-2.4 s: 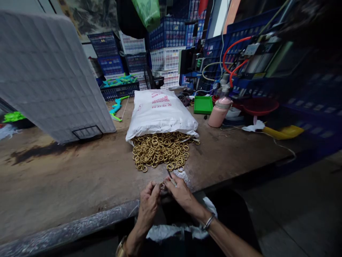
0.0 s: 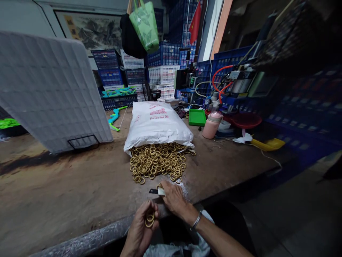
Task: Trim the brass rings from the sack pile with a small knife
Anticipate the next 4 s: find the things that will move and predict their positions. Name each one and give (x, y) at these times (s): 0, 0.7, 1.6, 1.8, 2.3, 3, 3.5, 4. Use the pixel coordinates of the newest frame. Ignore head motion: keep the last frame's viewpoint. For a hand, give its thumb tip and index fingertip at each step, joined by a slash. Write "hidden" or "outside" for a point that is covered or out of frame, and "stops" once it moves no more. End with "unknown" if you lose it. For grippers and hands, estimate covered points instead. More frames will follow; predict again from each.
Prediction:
small knife: (157, 191) (164, 184) (161, 185) (160, 186) (160, 189) (158, 185) stops
brass ring: (160, 187) (154, 193) (154, 194) (153, 194) (154, 194) (150, 198) stops
left hand: (151, 200)/(152, 206) (153, 191)/(152, 189) (152, 192)/(153, 195) (153, 193)/(154, 197) (152, 191)/(152, 200) (150, 195)/(149, 202) (143, 192)/(144, 201) (147, 198)/(144, 200)
right hand: (166, 195)/(161, 189) (157, 186)/(158, 192) unknown

